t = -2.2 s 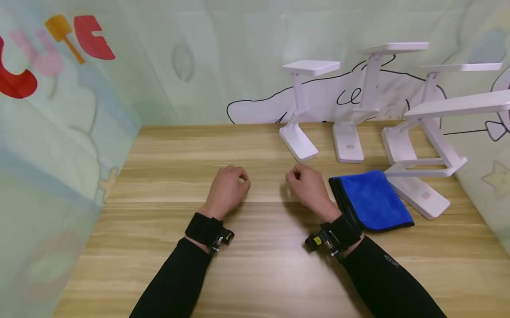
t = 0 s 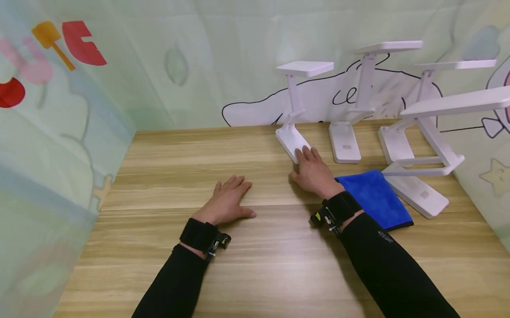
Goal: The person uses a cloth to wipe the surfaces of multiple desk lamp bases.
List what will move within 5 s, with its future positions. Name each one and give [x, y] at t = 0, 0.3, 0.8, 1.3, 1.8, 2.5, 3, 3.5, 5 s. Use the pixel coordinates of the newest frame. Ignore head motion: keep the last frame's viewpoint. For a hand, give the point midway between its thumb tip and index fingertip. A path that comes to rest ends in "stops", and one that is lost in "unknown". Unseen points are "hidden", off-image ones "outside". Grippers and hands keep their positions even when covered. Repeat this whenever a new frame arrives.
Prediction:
small white folding desk lamp: [296, 110] [293, 113] [287, 122] [280, 135] [270, 147] [264, 153] stops
blue cloth with black trim: [373, 199] [373, 199] [373, 199] [373, 199] [373, 199] [373, 199] [373, 199] [373, 199] [348, 186]
right hand: [300, 162] [295, 165] [288, 174] [280, 189] [273, 202] [268, 210] [270, 207] [303, 179] [319, 181]

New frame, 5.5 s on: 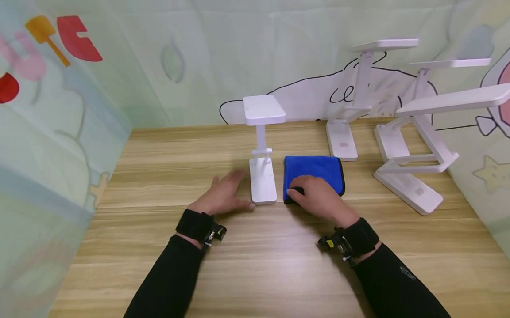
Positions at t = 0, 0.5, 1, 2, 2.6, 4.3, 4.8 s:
blue cloth with black trim: [314, 174] [308, 176] [293, 178] [260, 172] [254, 173] [277, 174] [282, 164]
left hand: [257, 186] [259, 177] [260, 175] stops
right hand: [294, 190] [308, 174] [301, 174] [267, 174] [260, 174] [277, 159] [278, 153]

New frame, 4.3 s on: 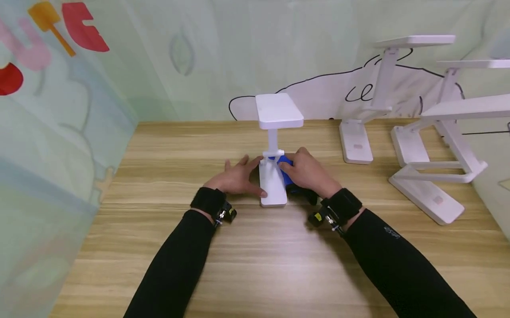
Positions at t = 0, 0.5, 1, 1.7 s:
blue cloth with black trim: [288, 176] [293, 165] [286, 164] [291, 170]

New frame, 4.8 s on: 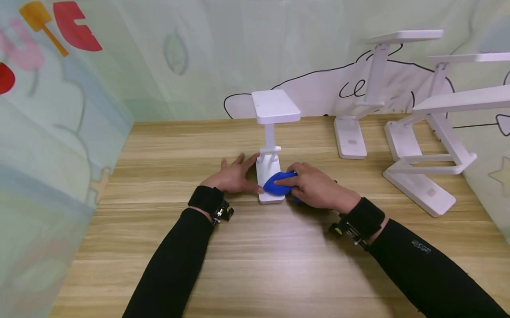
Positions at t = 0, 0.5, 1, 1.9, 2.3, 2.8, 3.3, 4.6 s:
blue cloth with black trim: [281, 184] [282, 186] [278, 168] [282, 194] [273, 195] [271, 205] [297, 199] [289, 185]
right hand: [287, 185] [287, 188] [284, 172] [288, 197] [278, 198] [274, 211] [302, 198] [295, 185]

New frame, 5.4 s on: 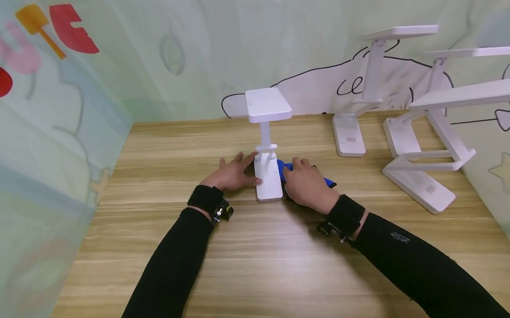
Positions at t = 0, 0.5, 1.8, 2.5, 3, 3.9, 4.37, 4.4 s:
blue cloth with black trim: [285, 171] [293, 205] [270, 186] [230, 163] [246, 145] [256, 157] stops
right hand: [292, 176] [302, 208] [278, 171] [282, 180] [278, 184] stops

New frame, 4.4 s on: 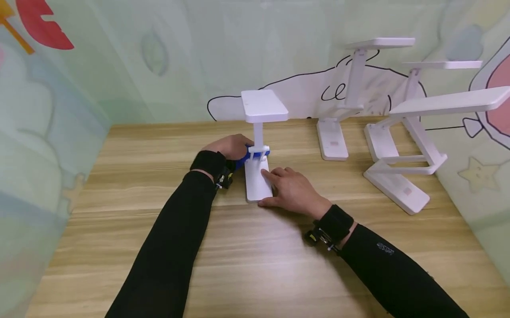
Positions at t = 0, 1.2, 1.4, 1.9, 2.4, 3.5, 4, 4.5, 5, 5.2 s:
blue cloth with black trim: [243, 159] [257, 175] [256, 174] [253, 186] [254, 195] [250, 192] [253, 195] [247, 195] [256, 177] [260, 182]
left hand: [256, 151] [259, 174] [259, 175] [255, 185] [256, 196] [255, 194] [261, 206] [253, 199] [258, 176] [263, 184]

